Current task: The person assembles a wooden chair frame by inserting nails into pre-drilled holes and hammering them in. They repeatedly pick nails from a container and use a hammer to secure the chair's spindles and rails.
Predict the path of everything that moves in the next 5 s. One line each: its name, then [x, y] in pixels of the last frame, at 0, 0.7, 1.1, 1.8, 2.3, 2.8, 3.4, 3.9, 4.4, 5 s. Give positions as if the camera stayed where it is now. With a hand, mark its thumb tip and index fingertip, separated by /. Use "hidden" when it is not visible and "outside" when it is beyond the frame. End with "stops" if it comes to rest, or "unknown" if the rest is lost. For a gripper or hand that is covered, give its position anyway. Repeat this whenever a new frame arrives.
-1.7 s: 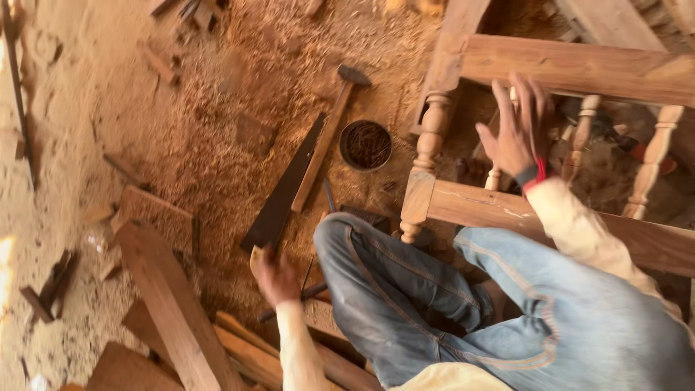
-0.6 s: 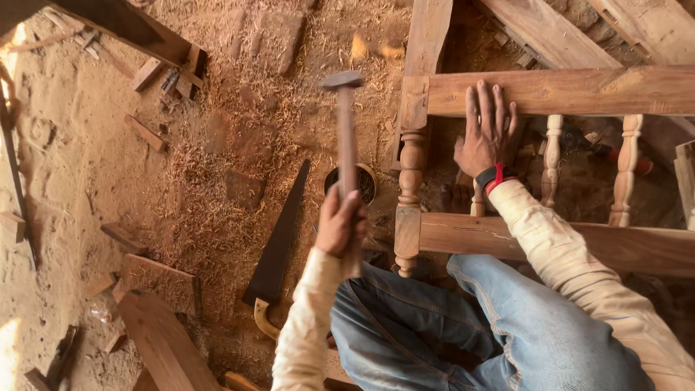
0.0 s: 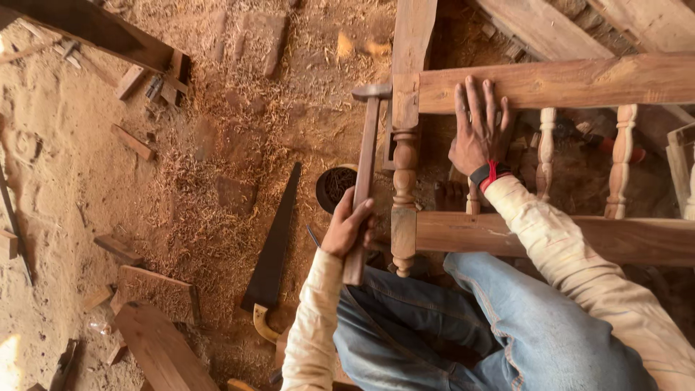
wooden-handled hammer: [366, 168] [367, 165] [395, 125] [444, 94] outside hidden hidden hidden hidden hidden
wooden chair frame with spindles: [543, 160] [566, 161] [587, 127] [645, 102] outside outside outside outside outside outside
left hand: [377, 200]/[379, 186] [373, 203]/[370, 189] [397, 181]/[390, 162] [435, 164]/[425, 144] [517, 127]/[500, 92] outside outside unknown
right hand: [470, 133]/[467, 83] [476, 132]/[476, 80] [489, 104]/[490, 45] [531, 76]/[532, 7] [594, 33]/outside outside outside outside outside outside

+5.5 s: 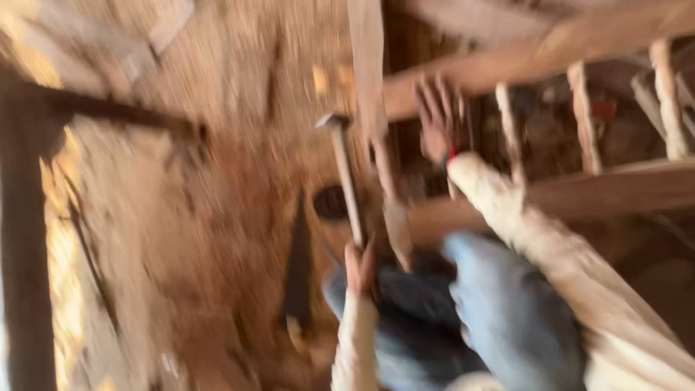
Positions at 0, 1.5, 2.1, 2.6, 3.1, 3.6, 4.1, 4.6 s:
wooden-handled hammer: [345, 174] [294, 151] [248, 153] [351, 174] [297, 145] [243, 145] [285, 155] [330, 153]
wooden chair frame with spindles: [519, 133] [474, 141] [465, 142] [470, 147] [468, 142] [469, 144] [471, 146] [463, 145]
left hand: [378, 237]/[381, 243] [330, 224]/[324, 216] [320, 209]/[307, 197] [351, 235]/[337, 220] [324, 220]/[309, 206] [288, 221]/[284, 213] [311, 215]/[317, 212] [341, 209]/[332, 207]
right hand: [432, 126]/[417, 88] [402, 141]/[380, 107] [391, 138]/[372, 103] [396, 178]/[380, 143] [397, 178]/[379, 152] [396, 181]/[384, 157] [394, 178]/[381, 155] [391, 138]/[377, 99]

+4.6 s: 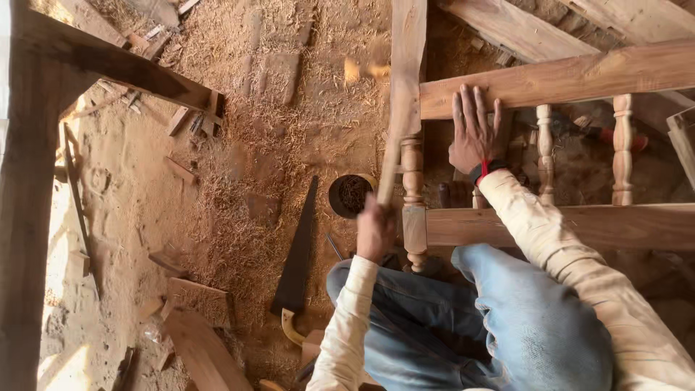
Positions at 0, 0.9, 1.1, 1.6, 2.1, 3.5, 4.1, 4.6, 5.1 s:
wooden-handled hammer: [395, 141] [343, 109] [222, 296] [381, 126] [298, 118] [368, 239] [347, 222] [352, 222] [318, 178]
wooden chair frame with spindles: [546, 153] [579, 163] [576, 153] [565, 154] [567, 153] [520, 106] [527, 86] [520, 87] [517, 89]
left hand: [397, 203]/[387, 200] [398, 217]/[391, 215] [373, 181]/[369, 178] [405, 204]/[399, 202] [383, 187]/[383, 199] [366, 266]/[369, 258] [356, 245]/[356, 243] [363, 250]/[362, 241] [323, 205]/[320, 197]
right hand: [458, 134]/[458, 89] [471, 144]/[473, 97] [469, 143]/[470, 96] [466, 144]/[467, 95] [468, 140]/[467, 92] [481, 127]/[487, 82] [479, 101]/[485, 57] [478, 104]/[480, 69] [469, 96]/[483, 62]

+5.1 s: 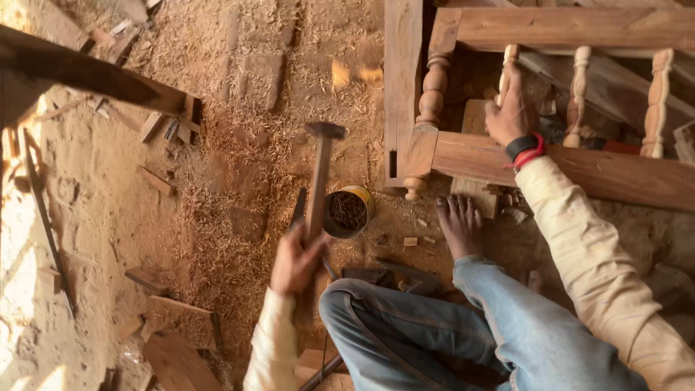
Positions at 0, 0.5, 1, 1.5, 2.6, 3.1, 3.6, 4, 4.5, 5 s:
wooden-handled hammer: [317, 201] [287, 172] [287, 172] [287, 172] [287, 172] [287, 172] [287, 172] [290, 155] [302, 135] [344, 174]
wooden chair frame with spindles: [559, 96] [566, 95] [537, 81] [511, 53] [516, 49] [527, 32] stops
small metal nail: hidden hidden hidden hidden hidden [330, 198] [361, 179] [441, 63] [420, 70] [425, 67]
left hand: [326, 238]/[321, 225] [407, 193]/[372, 155] [418, 178]/[389, 152] [407, 153]/[373, 130] [342, 195]/[343, 199] [335, 196]/[332, 194] [362, 197]/[362, 184] [290, 185]/[269, 171] [301, 165]/[300, 154] [353, 190]/[355, 173]
right hand: [491, 101]/[509, 60] [632, 95]/[657, 82] [433, 207]/[429, 188] [444, 213]/[438, 195] [452, 93]/[451, 81] [434, 106]/[434, 92] [380, 187]/[362, 171] [436, 63]/[429, 50] [418, 66]/[414, 61] [425, 66]/[422, 59]

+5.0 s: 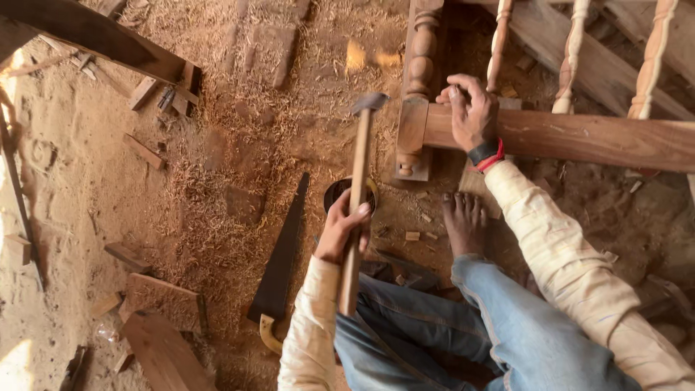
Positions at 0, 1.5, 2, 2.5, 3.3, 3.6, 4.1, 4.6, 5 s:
wooden-handled hammer: [358, 190] [391, 222] [397, 216] [395, 217] [392, 162] [345, 130] [182, 286] [137, 252] [418, 178]
small metal nail: [452, 89] [471, 84] [420, 100] [418, 100] [420, 98] hidden hidden hidden hidden
left hand: [367, 208]/[368, 189] [399, 227]/[389, 213] [406, 227]/[391, 210] [406, 236]/[386, 209] [397, 195]/[384, 169] [378, 181]/[375, 187] [331, 213]/[343, 218] [266, 220]/[265, 202] [404, 216]/[395, 200]
right hand: [452, 88]/[449, 80] [475, 75]/[479, 68] [424, 101]/[426, 97] [422, 103]/[424, 98] [421, 115]/[425, 80] [462, 94]/[487, 47] [467, 80]/[491, 50] [477, 75]/[500, 44] [490, 72]/[509, 48]

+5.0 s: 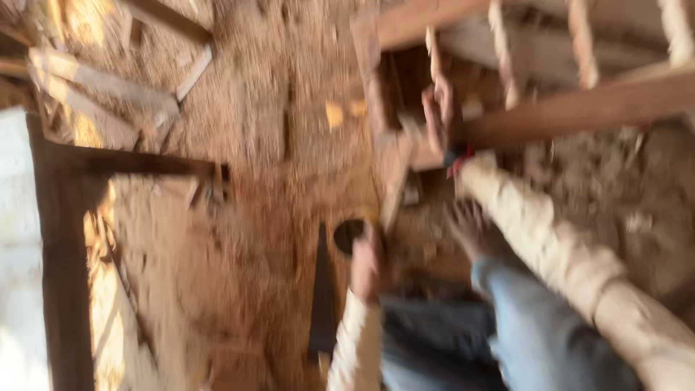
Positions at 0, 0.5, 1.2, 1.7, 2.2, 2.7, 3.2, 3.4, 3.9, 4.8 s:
wooden-handled hammer: [393, 201] [382, 201] [379, 191] [385, 211] [393, 209] [393, 224] [393, 223] [392, 223] [363, 214] [376, 217]
small metal nail: hidden hidden hidden hidden hidden [389, 128] [385, 149] [384, 152] [381, 154] hidden
left hand: [392, 238]/[380, 226] [393, 227]/[393, 231] [396, 241]/[383, 221] [401, 242]/[383, 228] [410, 243]/[401, 245] [410, 257]/[403, 255] [409, 256]/[403, 256] [408, 254]/[402, 256] [380, 254]/[367, 237] [387, 249]/[384, 248]
right hand: [431, 91]/[441, 65] [420, 94]/[428, 68] [418, 98]/[423, 78] [429, 88]/[421, 81] [402, 112]/[401, 99] [385, 131]/[381, 122] [384, 150]/[382, 146] [387, 152]/[384, 147] [383, 158]/[377, 147] [413, 135]/[409, 93]

